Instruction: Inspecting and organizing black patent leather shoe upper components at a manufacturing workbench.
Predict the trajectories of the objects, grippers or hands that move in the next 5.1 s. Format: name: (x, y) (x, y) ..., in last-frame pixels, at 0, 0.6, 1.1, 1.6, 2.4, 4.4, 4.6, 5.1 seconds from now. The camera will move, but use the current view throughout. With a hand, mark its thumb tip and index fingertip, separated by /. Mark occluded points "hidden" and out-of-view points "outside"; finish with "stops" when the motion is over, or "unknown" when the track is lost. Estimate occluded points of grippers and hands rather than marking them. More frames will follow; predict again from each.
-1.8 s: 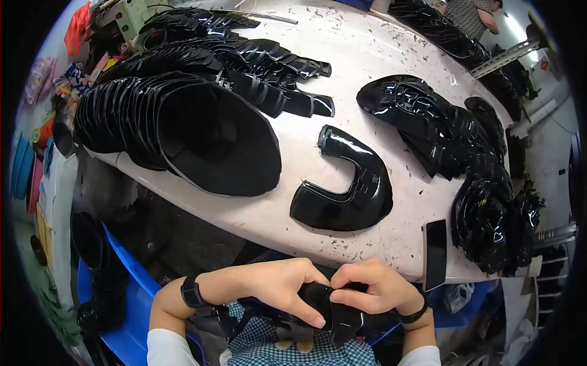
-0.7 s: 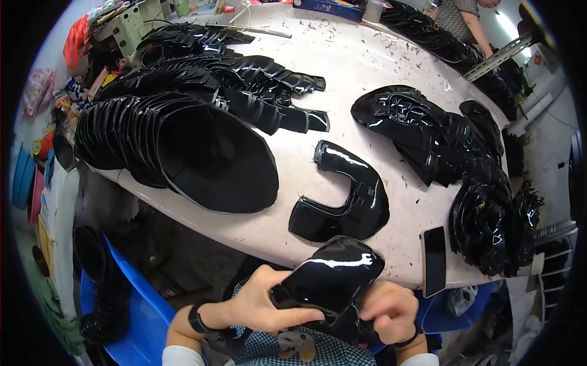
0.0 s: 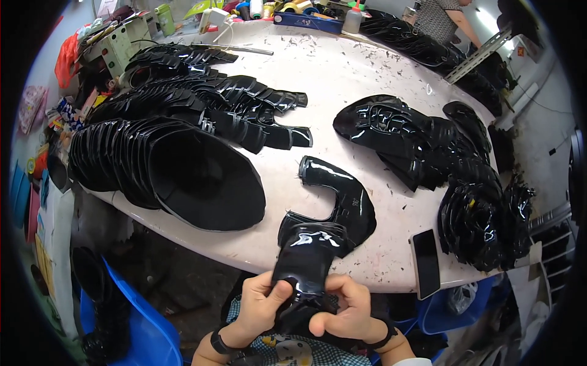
black patent leather shoe upper: (305, 270) (294, 262) (298, 261) (270, 234) (209, 184) (225, 189) stops
black leather heel strap with buckle: hidden hidden hidden hidden hidden (332, 291) (317, 294) (319, 296)
left hand: (285, 283)/(300, 277) (272, 269)/(290, 269) (298, 301)/(288, 295) (220, 228)/(211, 223) (169, 181)/(154, 180) (318, 295)/(321, 258) (302, 301)/(297, 264) (312, 307)/(300, 255)
right hand: (305, 329)/(318, 288) (301, 293)/(315, 284) (324, 293)/(321, 280) (310, 221)/(327, 189) (209, 153)/(202, 126) (333, 317)/(334, 310) (323, 293)/(322, 286) (326, 302)/(326, 287)

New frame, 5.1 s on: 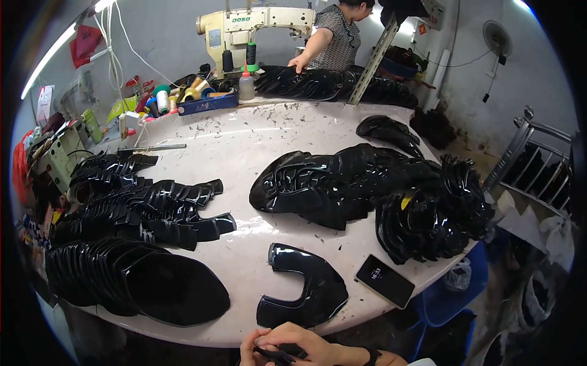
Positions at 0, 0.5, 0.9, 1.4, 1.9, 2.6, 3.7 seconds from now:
U-shaped black patent leather vamp: (324, 287) (324, 287) (324, 287) (322, 294) (318, 302) (316, 231) outside
U-shaped black patent leather vamp: hidden hidden hidden hidden (280, 268) (312, 298) (285, 289)
black leather heel strap with buckle: (277, 353) (282, 356) (281, 365) outside outside hidden (281, 360)
left hand: (277, 362)/(251, 326) (276, 354)/(265, 330) outside outside outside (291, 354)/(281, 354) (284, 365)/(282, 360)
right hand: (283, 356)/(272, 346) (284, 350)/(287, 349) outside/(305, 365) (285, 259)/(289, 248) (302, 251)/(303, 256) (389, 211)/(384, 213) (281, 357)/(283, 348)

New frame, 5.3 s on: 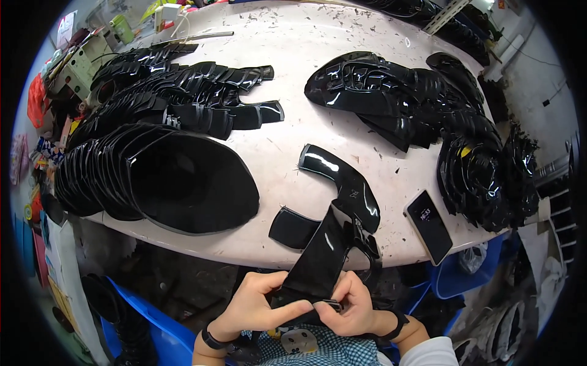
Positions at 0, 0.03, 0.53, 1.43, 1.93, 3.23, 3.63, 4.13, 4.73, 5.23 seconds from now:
U-shaped black patent leather vamp: (332, 247) (332, 247) (291, 249) (270, 244) (269, 257) (317, 308) (316, 323) (305, 322) (299, 319) (296, 327)
black leather heel strap with buckle: (323, 305) (323, 304) (300, 314) (290, 300) (284, 318) hidden hidden hidden hidden hidden
left hand: (309, 298)/(303, 288) (314, 302)/(308, 290) (293, 323)/(298, 290) (287, 297)/(279, 288) (275, 317)/(273, 303) (313, 287)/(321, 264) (315, 300)/(311, 292) (307, 315)/(306, 305) (272, 306)/(259, 295) (291, 336)/(314, 308)
right hand: (314, 304)/(334, 299) (313, 305)/(335, 300) (305, 312)/(308, 294) (292, 299)/(302, 287) (287, 315)/(298, 298) outside/(290, 356) (316, 302)/(318, 288) (342, 320)/(319, 303) (352, 263)/(338, 282) (314, 322)/(307, 285)

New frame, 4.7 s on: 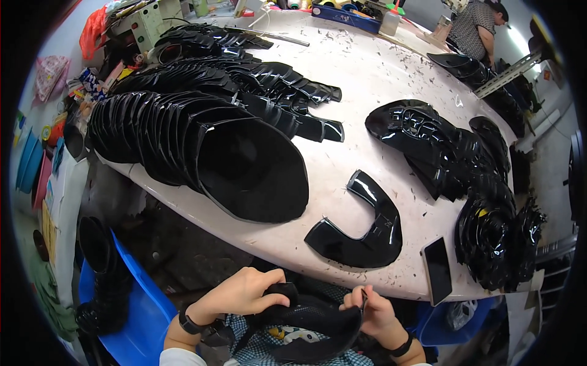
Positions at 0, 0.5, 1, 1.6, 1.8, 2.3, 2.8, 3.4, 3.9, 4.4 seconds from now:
U-shaped black patent leather vamp: (310, 322) (312, 326) (322, 322) (321, 322) (325, 320) (339, 322) (338, 311) (357, 281) (331, 258) (319, 248)
left hand: (291, 304)/(280, 291) (310, 333)/(334, 312) (322, 326)/(324, 308) (323, 325)/(324, 303) (327, 325)/(323, 303) (329, 331)/(331, 319) (337, 322)/(333, 310) (340, 320)/(328, 302) (313, 278)/(318, 273) (293, 269)/(307, 270)
right hand: (370, 282)/(354, 297) (328, 326)/(333, 291) (335, 315)/(340, 305) (324, 312)/(328, 295) (326, 309)/(331, 286) (340, 309)/(348, 303) (334, 298)/(347, 293) (377, 319)/(362, 285) (316, 316)/(338, 283) (328, 299)/(337, 288)

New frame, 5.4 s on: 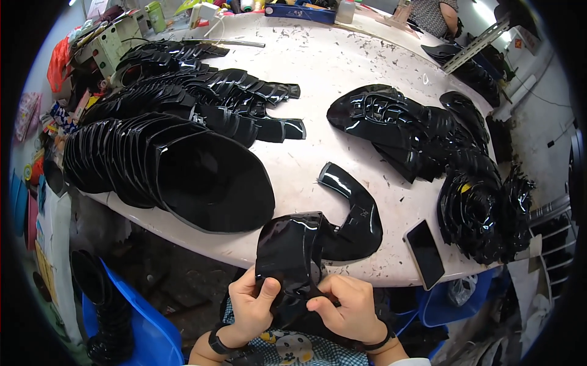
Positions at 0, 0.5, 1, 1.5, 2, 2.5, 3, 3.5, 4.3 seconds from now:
U-shaped black patent leather vamp: (290, 253) (288, 256) (300, 259) (236, 214) (208, 185) (225, 192) stops
U-shaped black patent leather vamp: (363, 220) (363, 220) (363, 220) (363, 220) (363, 220) (363, 220) (386, 229) (389, 240) (389, 240)
black leather heel strap with buckle: hidden hidden hidden hidden hidden hidden hidden (460, 214) (332, 290)
left hand: (274, 281)/(283, 271) (287, 295)/(286, 287) (270, 294)/(239, 265) (199, 222)/(194, 220) (172, 193)/(157, 186) (182, 195)/(163, 185) (178, 201)/(156, 191) (226, 221)/(215, 213) (327, 297)/(327, 261)
right hand: (297, 305)/(323, 297) (311, 299)/(312, 291) (329, 301)/(326, 288) (245, 232)/(266, 190) (209, 128)/(209, 128) (289, 234)/(287, 201) (349, 264)/(354, 246) (456, 217)/(460, 217) (336, 284)/(335, 272)

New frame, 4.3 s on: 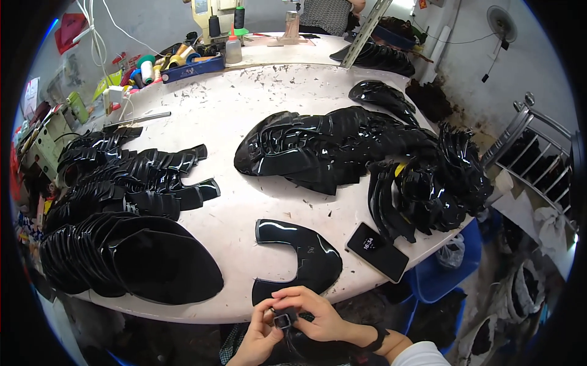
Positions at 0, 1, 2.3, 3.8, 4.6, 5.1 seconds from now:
U-shaped black patent leather vamp: (318, 261) (312, 265) (279, 343) (263, 279) (257, 281) (269, 281)
black leather heel strap with buckle: (286, 320) (275, 353) (268, 325) (274, 333) (271, 332) (252, 328)
left hand: (285, 327)/(274, 297) (268, 352)/(267, 343) (268, 332)/(270, 328) (265, 339)/(264, 328) (267, 333)/(264, 324) (251, 330)/(235, 317)
right hand: (287, 315)/(280, 305) (270, 226)/(275, 217) (271, 324)/(266, 315) (281, 333)/(290, 317) (272, 336)/(280, 323) (262, 330)/(264, 318)

